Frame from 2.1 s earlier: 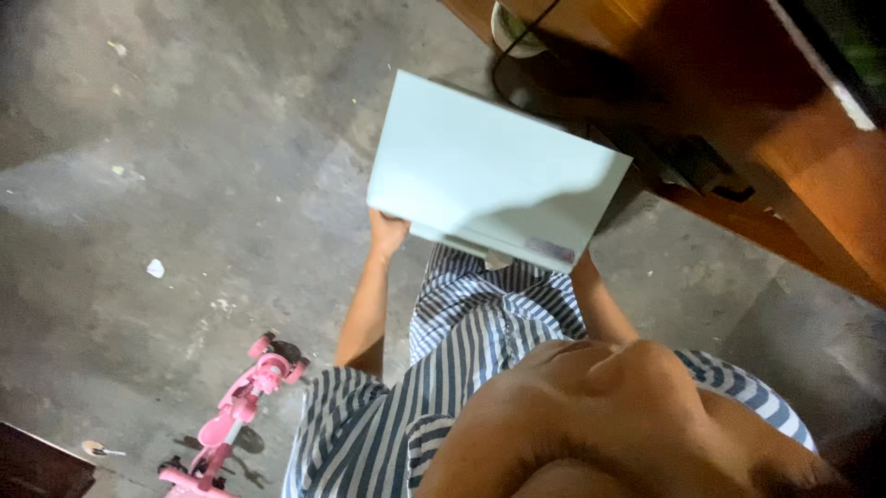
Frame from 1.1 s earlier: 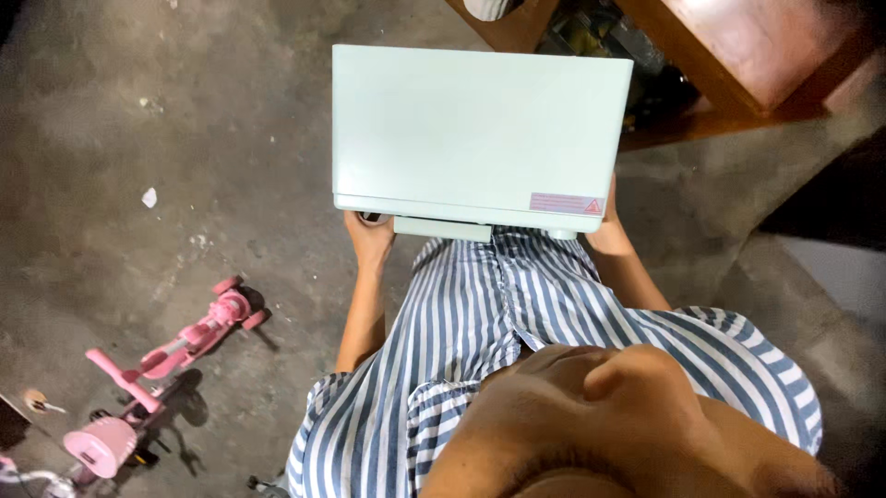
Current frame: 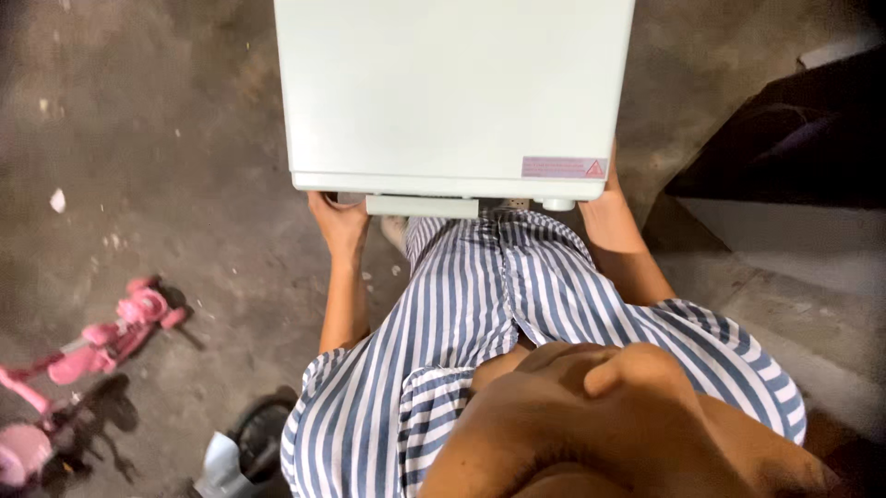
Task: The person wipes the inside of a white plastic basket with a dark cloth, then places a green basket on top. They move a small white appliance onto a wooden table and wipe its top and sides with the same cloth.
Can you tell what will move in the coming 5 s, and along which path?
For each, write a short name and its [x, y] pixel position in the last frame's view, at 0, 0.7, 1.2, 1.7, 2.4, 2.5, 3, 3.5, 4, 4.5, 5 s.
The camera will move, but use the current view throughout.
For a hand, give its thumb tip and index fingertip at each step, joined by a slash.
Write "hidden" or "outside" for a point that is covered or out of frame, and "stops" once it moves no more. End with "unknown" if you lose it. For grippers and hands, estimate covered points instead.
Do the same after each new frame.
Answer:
white toaster oven: [453, 97] [508, 141] [557, 176] [582, 182] [578, 189] [578, 187] [585, 184] [581, 179] [585, 175] [584, 169] [580, 169]
spray bottle with white nozzle: hidden hidden [720, 82] [720, 82] [720, 82] [720, 82] [720, 82] [720, 82] [733, 92] [748, 96] [749, 91]
left hand: [379, 185]/[327, 160] [446, 221]/[397, 199] [512, 259]/[467, 247] [550, 268]/[506, 261] [552, 274]/[502, 263] [554, 271]/[502, 260] [555, 266]/[508, 253] [547, 263]/[507, 252] [550, 259]/[513, 245] [547, 246]/[507, 231] [542, 243]/[495, 225]
right hand: [583, 98]/[557, 89] [639, 118]/[616, 106] [670, 145]/[647, 135] [687, 165]/[660, 151] [677, 152]/[652, 150] [674, 155]/[653, 151] [659, 168]/[674, 123] [686, 134]/[745, 86] [694, 126]/[744, 87] [702, 130]/[757, 93] [706, 176]/[702, 159]

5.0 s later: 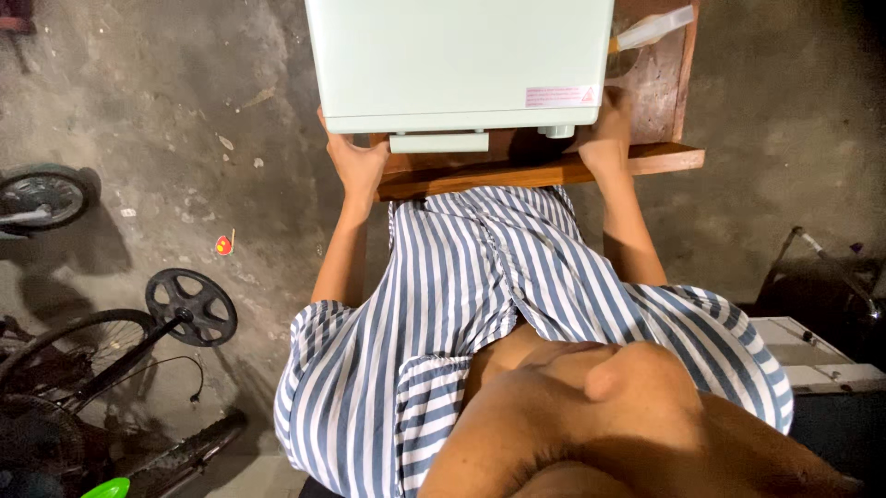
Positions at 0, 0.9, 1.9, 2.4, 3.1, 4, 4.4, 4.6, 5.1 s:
white toaster oven: [460, 58] [469, 47] [467, 56] [458, 59] [459, 66] [485, 58] [501, 49] [516, 38] [537, 40]
dark gray cloth: hidden [566, 143] [581, 137] [591, 141] [589, 138] [602, 120] [562, 141] [538, 128] [497, 69]
left hand: [391, 135]/[339, 93] [400, 117]/[332, 83] [459, 137]/[439, 104] [464, 120]/[480, 89] [459, 119]/[489, 85] [503, 109]/[521, 76] [466, 130]/[471, 106] [438, 128]/[436, 105] [399, 119]/[383, 90]
right hand: [587, 119]/[592, 98] [568, 136]/[595, 92] [586, 118]/[590, 112] [592, 131]/[593, 116] [600, 79]/[642, 47] [588, 138]/[605, 131] [560, 141]/[573, 128] [555, 136]/[570, 123] [524, 61]/[550, 42]

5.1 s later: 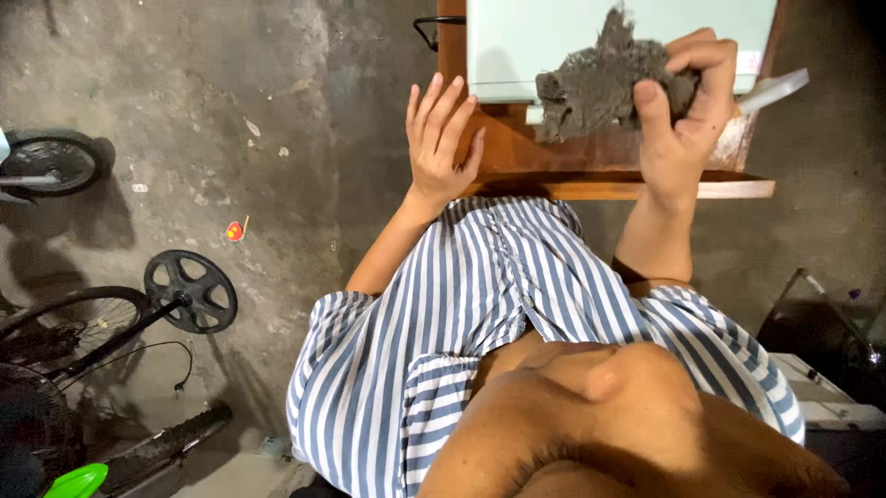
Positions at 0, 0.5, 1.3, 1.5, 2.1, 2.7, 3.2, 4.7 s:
dark gray cloth: [613, 83] [546, 87] [520, 67] [439, 53] [353, 89] outside [419, 5] [368, 57]
black power cord: [429, 28] [429, 28] [429, 28] [429, 28] outside outside [312, 26] [337, 43]
left hand: [479, 126]/[474, 96] [473, 135]/[468, 96] [431, 127]/[441, 87] [391, 116]/[394, 78] outside [378, 10]/outside [397, 31]/[398, 23] [340, 59]/[339, 41]
right hand: [632, 78]/[661, 62] [556, 96]/[603, 38] [511, 103]/[525, 42] [449, 101]/[437, 38] [391, 116]/[362, 80] [416, 15]/outside [435, 11]/outside [386, 53]/[368, 41]

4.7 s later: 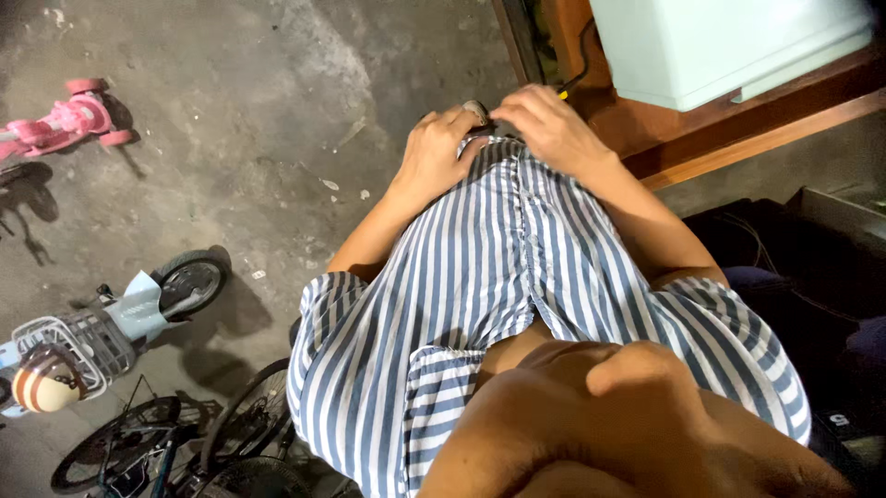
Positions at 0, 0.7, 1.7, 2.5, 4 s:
dark gray cloth: [507, 129] [521, 128] [526, 125] [537, 113] [559, 97]
black power cord: [485, 129] [487, 118] [492, 124] [486, 114] [483, 85]
left hand: [483, 141]/[480, 125] [468, 135]/[472, 114] [481, 138]/[478, 116] [471, 133]/[461, 115] [466, 71]/[462, 42]
right hand: [520, 118]/[503, 114] [525, 125]/[514, 97] [527, 126]/[514, 94] [536, 115]/[528, 86] [580, 119]/[566, 77]

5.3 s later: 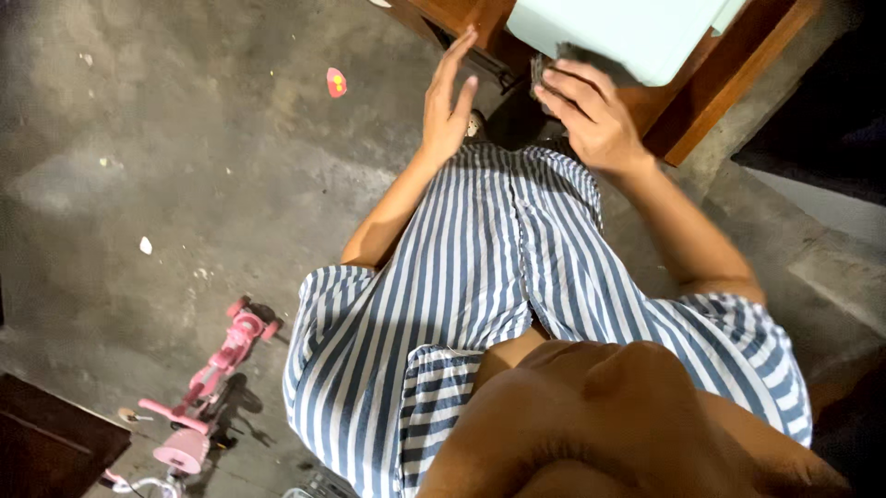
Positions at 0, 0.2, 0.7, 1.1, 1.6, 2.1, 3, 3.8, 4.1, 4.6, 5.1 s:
dark gray cloth: [554, 80] [556, 34] [566, 96] [534, 61] [603, 53] [625, 60] [577, 62] [530, 18] [621, 52] [645, 48] [644, 68]
left hand: [472, 79]/[471, 38] [478, 68]/[479, 20] [512, 74]/[543, 28] [489, 55]/outside [510, 67]/[516, 6] [517, 70]/[518, 11] [510, 70]/[505, 9] [514, 79]/[478, 14] [528, 88]/[503, 8] [568, 133]/[559, 48] [610, 161]/[589, 79]
right hand: [554, 97]/[534, 86] [548, 79]/[534, 56] [560, 119]/[552, 106] [531, 90]/[522, 77] [581, 93]/[574, 80] [604, 106]/[580, 77] [578, 108]/[550, 90] [565, 60]/[544, 11] [629, 64]/[612, 39] [655, 61]/[631, 41] [667, 86]/[640, 68]

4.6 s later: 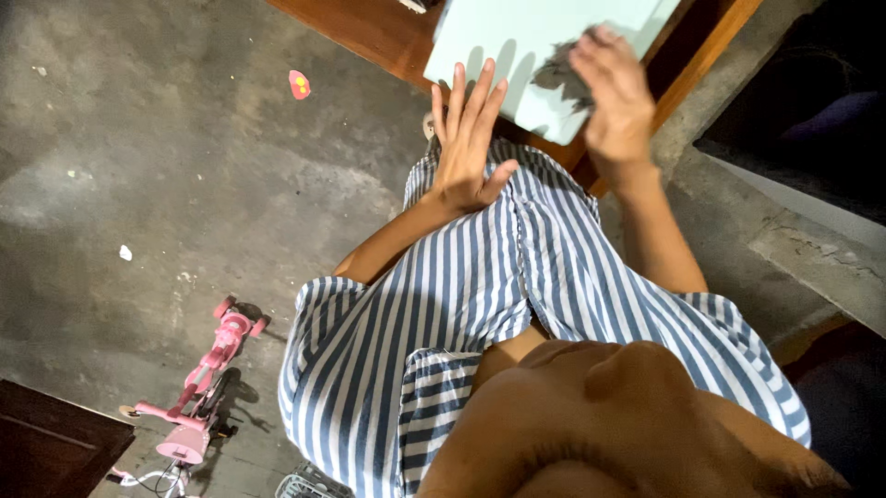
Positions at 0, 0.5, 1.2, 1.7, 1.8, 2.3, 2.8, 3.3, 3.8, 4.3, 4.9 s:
white toaster oven: [540, 50] [540, 50] [540, 50] [540, 50] [540, 50] [540, 50] [540, 50] [540, 50] [666, 44] [675, 39] [702, 42]
dark gray cloth: [574, 72] [576, 90] [611, 84] [643, 121] [706, 86] [690, 109] outside outside outside outside outside
left hand: [515, 157]/[496, 81] [558, 176]/[527, 106] [608, 147]/[557, 88] [572, 164]/[536, 129] [560, 176]/[520, 150] [591, 161]/[555, 145] [821, 81]/[807, 15] [856, 50]/outside [795, 69]/[781, 13] [624, 137]/[563, 145] [628, 157]/[574, 153]
right hand: [584, 84]/[561, 66] [599, 105]/[572, 90] [629, 98]/[609, 73] [677, 122]/[649, 110] [723, 101]/[689, 85] [721, 106]/[685, 109] [861, 28]/outside outside outside [813, 17]/outside [856, 3]/outside

